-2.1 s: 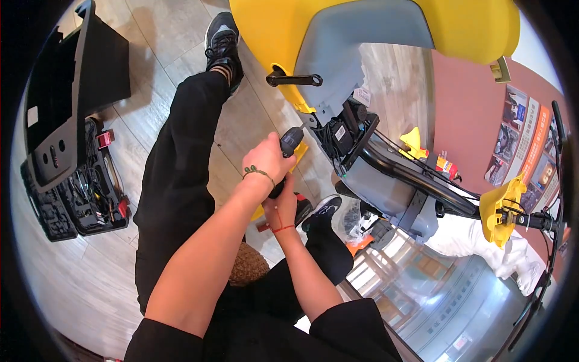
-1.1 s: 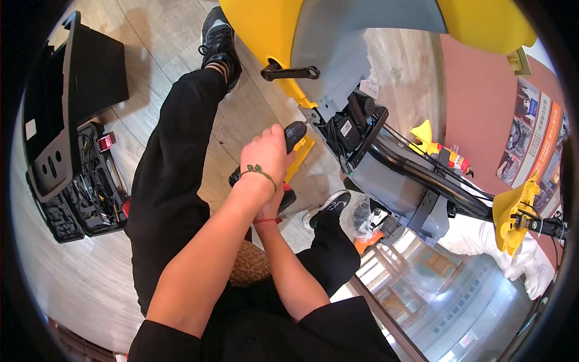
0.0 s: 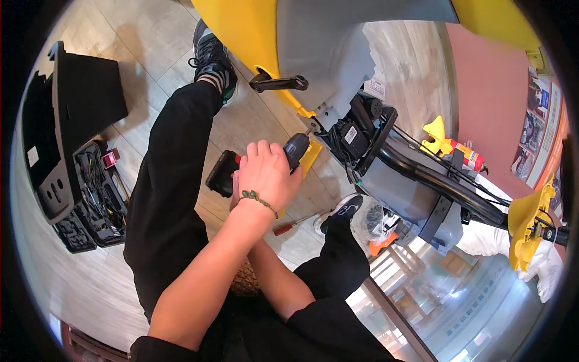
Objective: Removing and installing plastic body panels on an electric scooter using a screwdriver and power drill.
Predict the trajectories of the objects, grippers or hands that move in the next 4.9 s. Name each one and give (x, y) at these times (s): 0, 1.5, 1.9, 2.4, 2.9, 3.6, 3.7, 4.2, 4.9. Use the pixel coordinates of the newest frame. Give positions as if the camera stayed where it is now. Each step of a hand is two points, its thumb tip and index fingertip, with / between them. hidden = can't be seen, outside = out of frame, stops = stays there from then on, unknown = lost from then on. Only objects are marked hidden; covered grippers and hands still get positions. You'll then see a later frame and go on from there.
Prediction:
black cordless power drill: (288, 159) (280, 184) (280, 184) (264, 182) (268, 184) (264, 182) (262, 181) (271, 185) (280, 200)
left hand: (296, 170)/(276, 155) (286, 169)/(270, 154) (300, 195)/(291, 185) (296, 270)/(291, 266) (299, 274)/(298, 272) (289, 275)/(289, 270) (288, 274)/(288, 269) (300, 252)/(306, 242) (299, 118)/(293, 115)

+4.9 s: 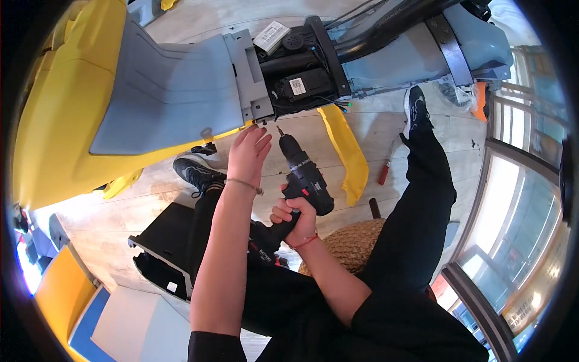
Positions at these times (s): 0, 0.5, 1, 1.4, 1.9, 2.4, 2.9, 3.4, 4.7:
black cordless power drill: (308, 183) (371, 197) (404, 199) (401, 197) (400, 197) (399, 198) (402, 198) (398, 202) (393, 204)
small dark screw: (264, 123) (268, 123) (252, 125) (258, 124) (261, 120) (256, 123) (264, 120) (266, 122) (265, 126)
left hand: (255, 129)/(259, 125) (256, 120)/(259, 120) (240, 121)/(249, 125) (245, 120)/(252, 126) (249, 118)/(255, 125) (240, 120)/(249, 128) (253, 118)/(257, 121) (257, 118)/(265, 123) (258, 121)/(267, 125)
right hand: (292, 202)/(285, 189) (359, 223)/(348, 211) (392, 219)/(383, 208) (390, 218)/(381, 207) (389, 218)/(381, 208) (389, 218)/(381, 209) (391, 220)/(383, 210) (388, 224)/(380, 215) (383, 226)/(375, 217)

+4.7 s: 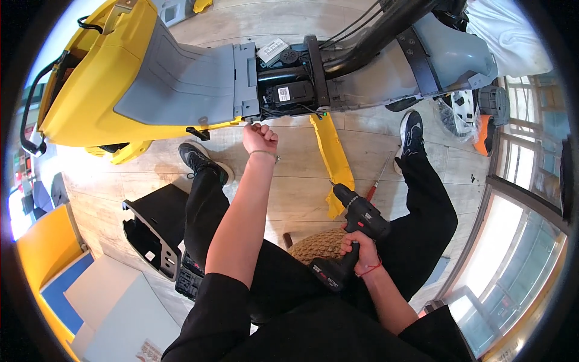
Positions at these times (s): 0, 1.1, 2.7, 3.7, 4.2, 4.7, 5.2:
black cordless power drill: (363, 215) hidden (363, 216) (369, 218) (374, 225) (280, 226) (291, 192)
small dark screw: (254, 125) (277, 186) hidden hidden hidden hidden (316, 183)
left hand: (252, 122)/(258, 125) (278, 189)/(277, 186) unknown

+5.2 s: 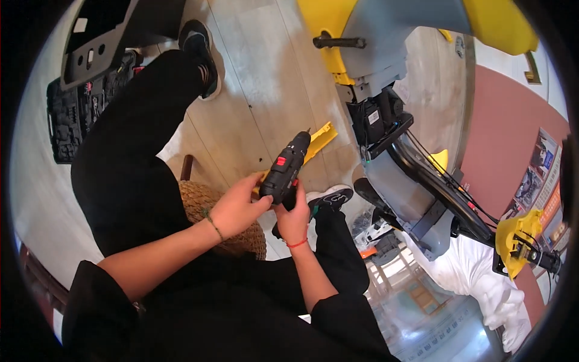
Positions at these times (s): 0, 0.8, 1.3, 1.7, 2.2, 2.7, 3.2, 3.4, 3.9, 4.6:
black cordless power drill: (283, 172) (335, 289) (245, 200) (263, 137) (279, 123) (293, 125) stops
left hand: (272, 203)/(266, 177) (242, 244)/(243, 229) (239, 266)/(255, 219) (275, 163)/(284, 153) (287, 144)/(300, 131) (296, 146)/(309, 135) (298, 139)/(313, 128) (298, 140)/(312, 130) (299, 143)/(313, 133) (308, 138)/(319, 133)
right hand: (276, 200)/(298, 177) (297, 297)/(309, 289) (235, 235)/(268, 209) (287, 186)/(307, 157) (401, 55)/(394, 53) (394, 54)/(391, 56) (394, 50)/(388, 50) (395, 50)/(389, 50) (401, 55)/(397, 55) (396, 50)/(391, 50)

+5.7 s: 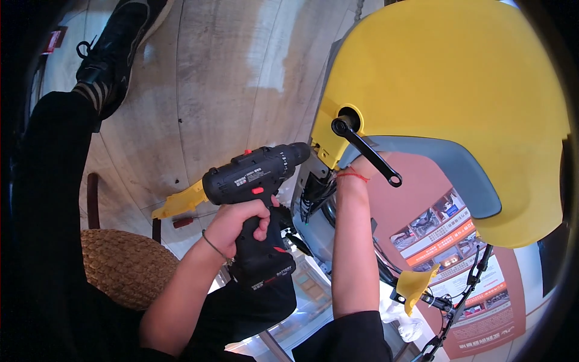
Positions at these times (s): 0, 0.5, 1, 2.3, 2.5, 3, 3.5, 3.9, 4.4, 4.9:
black cordless power drill: (251, 176) (252, 178) (248, 182) (240, 171) (239, 173) (225, 166) (161, 155) (152, 169) (124, 164) (130, 165)
small dark screw: (317, 146) (314, 146) (311, 146) (312, 147) (313, 147) (313, 147) (285, 143) (248, 135) (198, 108) (198, 108)
left hand: (266, 212)/(274, 202) (270, 213)/(276, 205) (269, 218)/(276, 209) (249, 207)/(262, 201) (247, 205)/(261, 201) (220, 203)/(243, 202) (158, 188)/(180, 178) (159, 189)/(173, 178) (128, 190)/(140, 167) (129, 196)/(140, 175)
right hand: (385, 133)/(378, 122) (385, 131)/(377, 121) (379, 131)/(375, 122) (314, 152)/(307, 139) (313, 151)/(308, 144) (312, 149)/(309, 144) (287, 152)/(279, 148) (248, 146)/(243, 143) (179, 153)/(177, 151) (166, 202)/(168, 200)

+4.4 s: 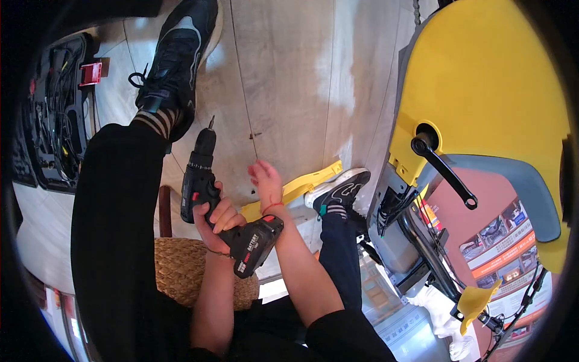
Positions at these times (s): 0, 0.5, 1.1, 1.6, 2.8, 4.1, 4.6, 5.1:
black cordless power drill: (199, 181) (206, 182) (209, 176) (210, 179) (210, 178) (225, 190) (221, 190) (236, 189)
small dark screw: (252, 191) (252, 191) (259, 185) (274, 135) (289, 141) (282, 150) stops
left hand: (204, 204)/(216, 183) (205, 210)/(217, 192) (209, 209)/(222, 192) (209, 211)/(221, 191) (207, 208)/(217, 188) (220, 216)/(235, 197) (219, 216)/(236, 198) (226, 213)/(245, 196)
right hand: (256, 165)/(254, 163) (242, 209)/(245, 207) (252, 182)/(254, 184) (266, 137)/(274, 135) (286, 143)/(290, 140) (390, 195)/(396, 177) (389, 194)/(400, 178) (354, 213)/(370, 193)

